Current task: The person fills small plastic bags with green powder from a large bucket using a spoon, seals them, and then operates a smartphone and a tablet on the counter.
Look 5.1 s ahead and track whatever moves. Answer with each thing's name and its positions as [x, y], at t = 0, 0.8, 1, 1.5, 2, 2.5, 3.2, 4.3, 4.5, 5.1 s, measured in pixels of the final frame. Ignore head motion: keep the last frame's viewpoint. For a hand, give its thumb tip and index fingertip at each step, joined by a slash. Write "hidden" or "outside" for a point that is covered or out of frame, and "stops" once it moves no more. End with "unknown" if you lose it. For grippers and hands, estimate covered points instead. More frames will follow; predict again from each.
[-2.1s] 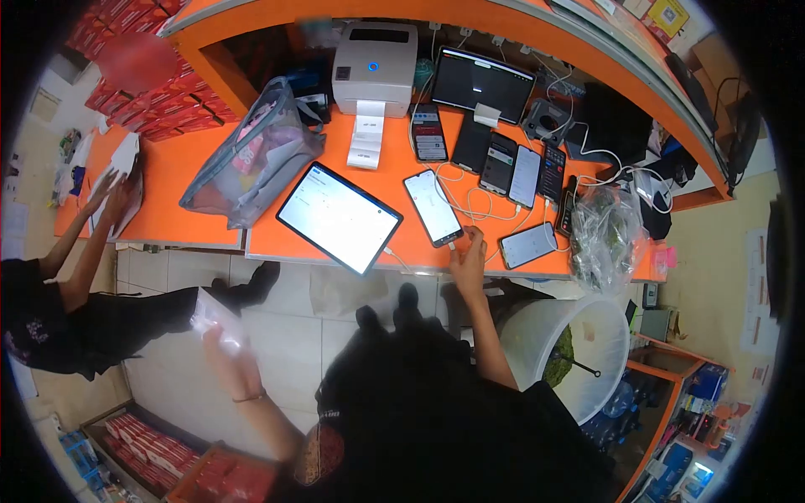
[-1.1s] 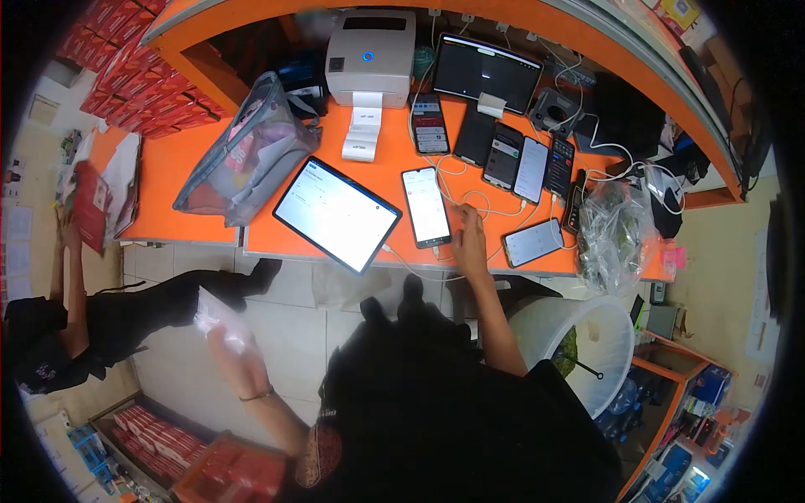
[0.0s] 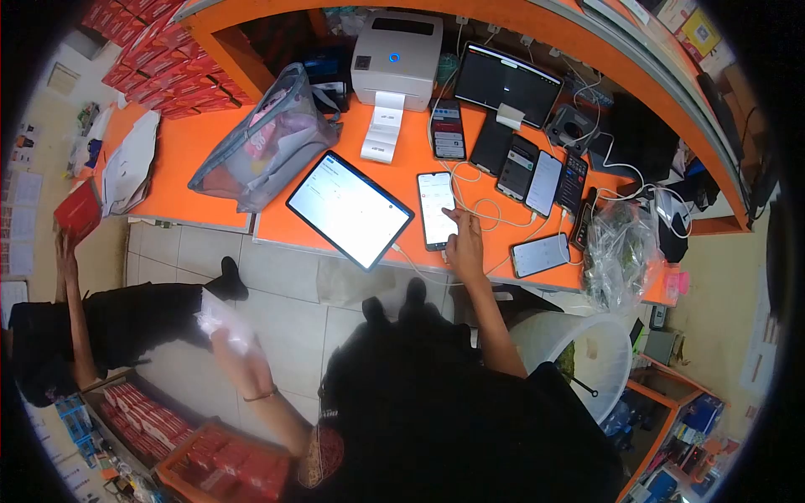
right hand: [456, 232]/[451, 207] [471, 236]/[470, 212] [469, 229]/[466, 205] [464, 222]/[459, 199] [460, 214]/[453, 189] [456, 206]/[446, 182] [462, 201]/[458, 180] [456, 213]/[450, 190] [454, 212]/[447, 189] [467, 201]/[467, 180]

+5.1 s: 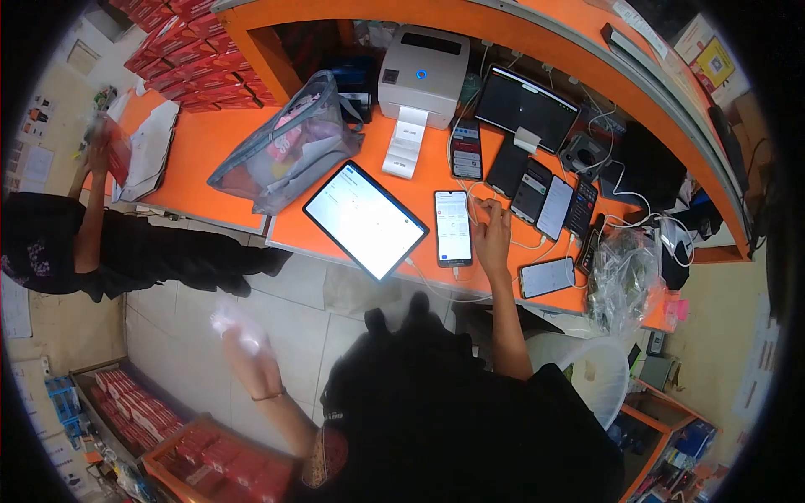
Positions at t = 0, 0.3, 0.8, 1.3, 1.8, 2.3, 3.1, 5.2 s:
small clear plastic bags: [239, 327] [239, 328] [240, 329] [237, 335] [239, 335] [238, 330] [243, 328] [260, 331]
left hand: [234, 324]/[235, 318] [234, 325]/[235, 319] [233, 328]/[234, 322] [232, 334]/[233, 331] [231, 332]/[232, 328] [232, 332]/[233, 326] [238, 330]/[240, 325] [252, 337]/[254, 333]
right hand: [483, 221]/[484, 201] [486, 230]/[487, 210] [477, 234]/[474, 214] [476, 232]/[472, 213] [473, 254]/[469, 240] [465, 229]/[458, 209] [472, 265]/[467, 253] [461, 246]/[456, 241]

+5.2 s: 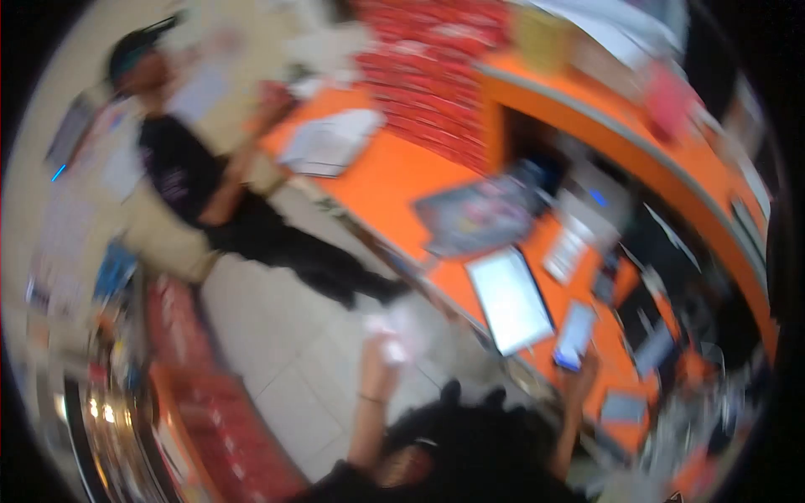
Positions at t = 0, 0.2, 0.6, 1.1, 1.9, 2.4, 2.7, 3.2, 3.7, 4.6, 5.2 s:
small clear plastic bags: [392, 337] [398, 336] [398, 338] [403, 339] [405, 338] [401, 342] [395, 344] [398, 335] [411, 327] [397, 328] [406, 326]
left hand: [383, 338]/[385, 336] [381, 336]/[385, 333] [381, 334]/[384, 327] [385, 338]/[389, 331] [401, 356]/[390, 334] [383, 343]/[387, 334] [381, 344]/[383, 339] [396, 331]/[397, 327] [407, 322]/[411, 321] [393, 323]/[393, 311] [401, 322]/[406, 320]
right hand: [577, 346]/[573, 341] [582, 361]/[586, 346] [579, 353]/[587, 337] [580, 355]/[588, 339] [580, 363]/[583, 349] [570, 364]/[587, 338] [577, 354]/[589, 332] [583, 360]/[589, 348] [581, 350]/[586, 335] [585, 336]/[589, 320] [580, 366]/[585, 353]

